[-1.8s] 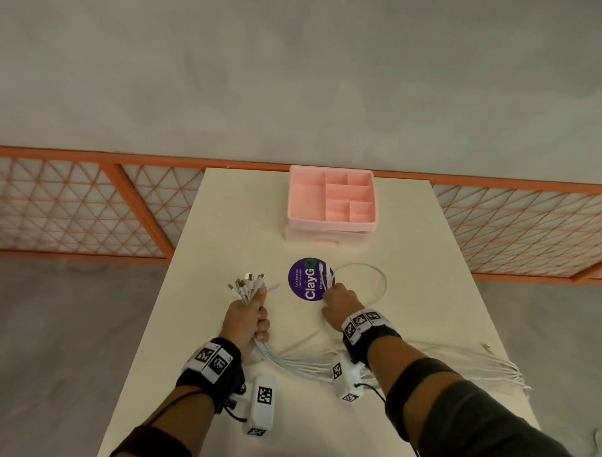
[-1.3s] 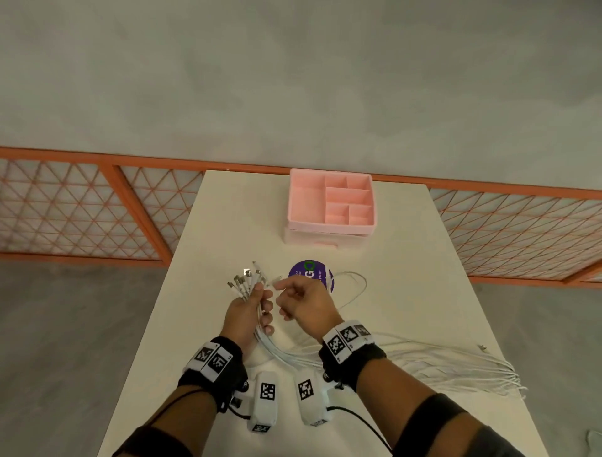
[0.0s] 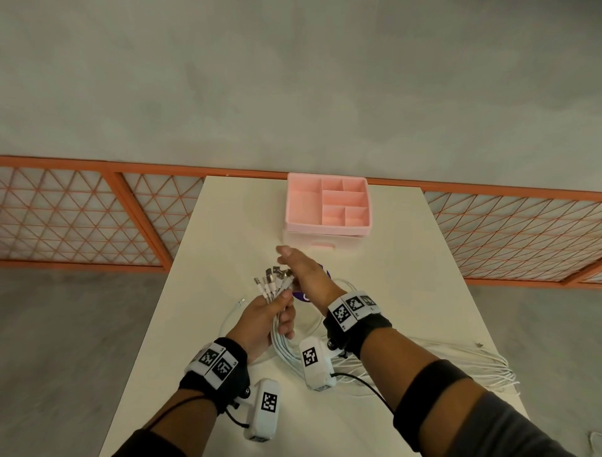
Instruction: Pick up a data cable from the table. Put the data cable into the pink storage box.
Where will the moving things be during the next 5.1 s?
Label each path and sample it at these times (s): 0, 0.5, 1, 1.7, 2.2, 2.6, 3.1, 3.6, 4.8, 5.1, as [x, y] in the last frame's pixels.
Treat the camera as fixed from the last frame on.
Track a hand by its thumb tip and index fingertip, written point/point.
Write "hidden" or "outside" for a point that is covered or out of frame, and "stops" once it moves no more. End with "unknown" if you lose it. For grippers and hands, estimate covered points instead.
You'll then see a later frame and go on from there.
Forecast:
bundle of white data cables: [293, 352] [294, 349] [315, 354] [309, 359] [334, 361] [350, 355] [305, 291] [289, 287] [291, 333] [283, 345]
left hand: [289, 292]/[289, 307] [281, 284]/[285, 292] [276, 283]/[271, 293] [300, 303]/[299, 302] [297, 311]/[298, 311] [282, 285]/[282, 288] [292, 234]/[298, 237] [175, 198]/[180, 199] [286, 283]/[285, 286] [269, 294]/[259, 282]
right hand: [278, 249]/[272, 253] [281, 261]/[281, 262] [332, 297]/[326, 303] [322, 256]/[307, 276] [393, 242]/[395, 246] [484, 277]/[479, 281] [288, 315]/[299, 272] [411, 357]/[416, 360] [278, 345]/[296, 353] [278, 363]/[297, 367]

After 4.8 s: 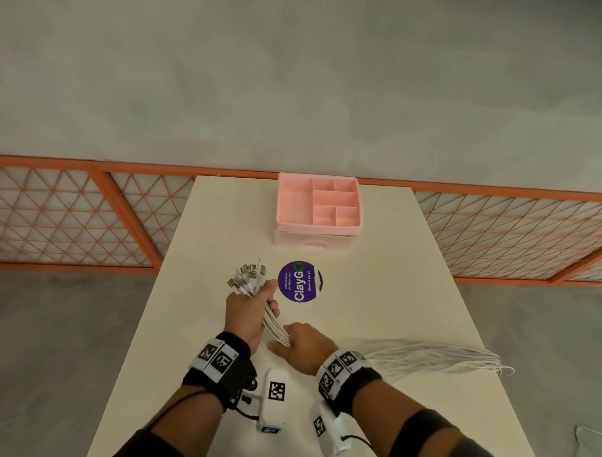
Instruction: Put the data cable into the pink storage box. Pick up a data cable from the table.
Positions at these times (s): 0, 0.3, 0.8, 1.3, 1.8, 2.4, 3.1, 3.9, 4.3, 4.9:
bundle of white data cables: [280, 334] [272, 345] [281, 348] [283, 341] [282, 341] [288, 339] [310, 302] [321, 232] [304, 219] [301, 258]
left hand: [275, 283]/[274, 286] [258, 294]/[248, 283] [262, 290]/[258, 277] [264, 283]/[262, 278] [265, 288]/[266, 277] [265, 277]/[251, 278] [328, 303]/[324, 303] [338, 242]/[337, 266] [322, 213]/[308, 249] [289, 184]/[298, 216]
right hand: [268, 345]/[285, 353] [267, 363]/[287, 367] [278, 367]/[291, 369] [278, 359]/[291, 362] [281, 360]/[294, 363] [286, 358]/[300, 362] [316, 319]/[321, 321] [332, 233]/[333, 229] [302, 217]/[308, 220] [281, 269]/[273, 277]

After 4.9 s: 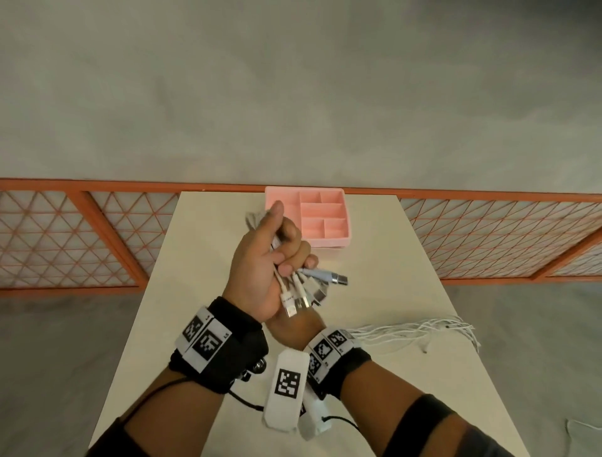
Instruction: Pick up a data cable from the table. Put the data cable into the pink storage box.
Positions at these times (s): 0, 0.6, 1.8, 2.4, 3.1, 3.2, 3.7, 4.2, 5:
bundle of white data cables: [292, 278] [246, 276] [293, 290] [298, 298] [289, 294] [288, 293] [293, 271] [291, 269] [271, 263]
left hand: [277, 206]/[288, 239] [238, 236]/[242, 254] [316, 287]/[313, 298] [312, 294]/[323, 294] [291, 283]/[296, 286] [293, 281]/[293, 287] [290, 250]/[288, 268] [286, 243]/[276, 271] [276, 229]/[275, 245]
right hand: [272, 289]/[264, 297] [246, 342]/[268, 352] [301, 284]/[303, 258] [284, 279]/[285, 284] [308, 296]/[311, 297] [317, 285]/[328, 287] [299, 283]/[313, 301] [296, 287]/[306, 281] [267, 321]/[279, 320]

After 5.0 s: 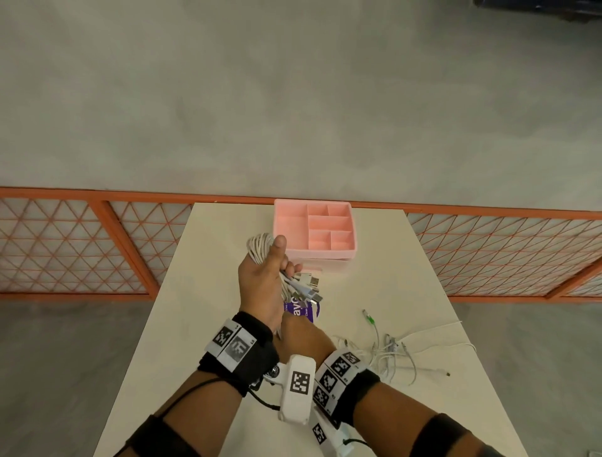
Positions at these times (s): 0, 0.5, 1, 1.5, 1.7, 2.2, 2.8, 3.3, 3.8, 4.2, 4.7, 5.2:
bundle of white data cables: [277, 271] [270, 278] [275, 283] [288, 298] [291, 301] [293, 295] [296, 309] [296, 306] [296, 309] [293, 309] [301, 304] [295, 312]
left hand: [283, 239]/[282, 254] [289, 255]/[271, 258] [309, 295]/[282, 284] [325, 354]/[304, 299] [309, 328]/[306, 304] [286, 305]/[283, 306] [303, 315]/[297, 314] [300, 288]/[297, 300] [307, 294]/[304, 304] [311, 295]/[310, 304] [315, 286]/[314, 294] [311, 301]/[301, 312]
right hand: [272, 328]/[284, 328] [284, 341]/[288, 339] [305, 344]/[308, 345] [312, 334]/[313, 323] [313, 323]/[319, 303] [358, 300]/[372, 270] [318, 278]/[317, 289] [320, 295]/[329, 273] [303, 313]/[304, 253] [300, 293]/[299, 291] [309, 292]/[313, 291] [304, 292]/[310, 236]

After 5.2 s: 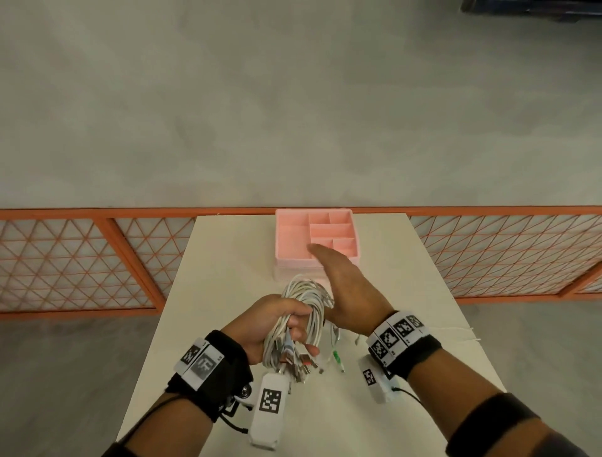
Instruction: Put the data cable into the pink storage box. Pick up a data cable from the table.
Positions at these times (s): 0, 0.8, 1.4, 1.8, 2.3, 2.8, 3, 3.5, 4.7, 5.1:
bundle of white data cables: [299, 325] [300, 316] [309, 317] [308, 297] [286, 289] [281, 296] [280, 297] stops
left hand: [314, 314]/[305, 325] [313, 303]/[311, 308] [321, 295]/[321, 307] [321, 272]/[309, 292] [287, 265]/[291, 272] [285, 268]/[279, 271] [298, 272]/[276, 269] [305, 293]/[277, 278] [325, 355]/[292, 293] [308, 329]/[284, 292]
right hand: [308, 304]/[310, 247] [308, 307]/[307, 294] [302, 312]/[301, 307] [303, 319]/[311, 302] [292, 334]/[293, 344] [292, 326]/[286, 335] [288, 327]/[287, 338] [300, 324]/[286, 329] [303, 313]/[290, 314] [301, 313]/[287, 331]

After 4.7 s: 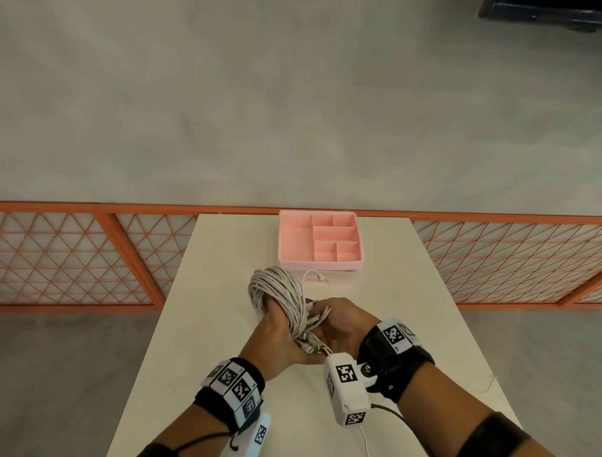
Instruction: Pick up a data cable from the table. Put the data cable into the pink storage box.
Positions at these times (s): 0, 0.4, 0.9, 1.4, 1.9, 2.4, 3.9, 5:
bundle of white data cables: [282, 302] [280, 303] [293, 317] [312, 318] [283, 280] [266, 297] [255, 292] [259, 297]
left hand: [328, 361]/[295, 297] [311, 334]/[287, 295] [317, 329]/[312, 311] [311, 318]/[318, 315] [277, 261]/[292, 257] [282, 288]/[281, 286] [274, 277]/[270, 281] [278, 293]/[270, 289]
right hand: [307, 318]/[294, 319] [304, 317]/[289, 336] [302, 315]/[322, 325] [316, 266]/[317, 276] [299, 322]/[300, 337] [280, 373]/[284, 359] [289, 367]/[289, 361] [334, 329]/[332, 340]

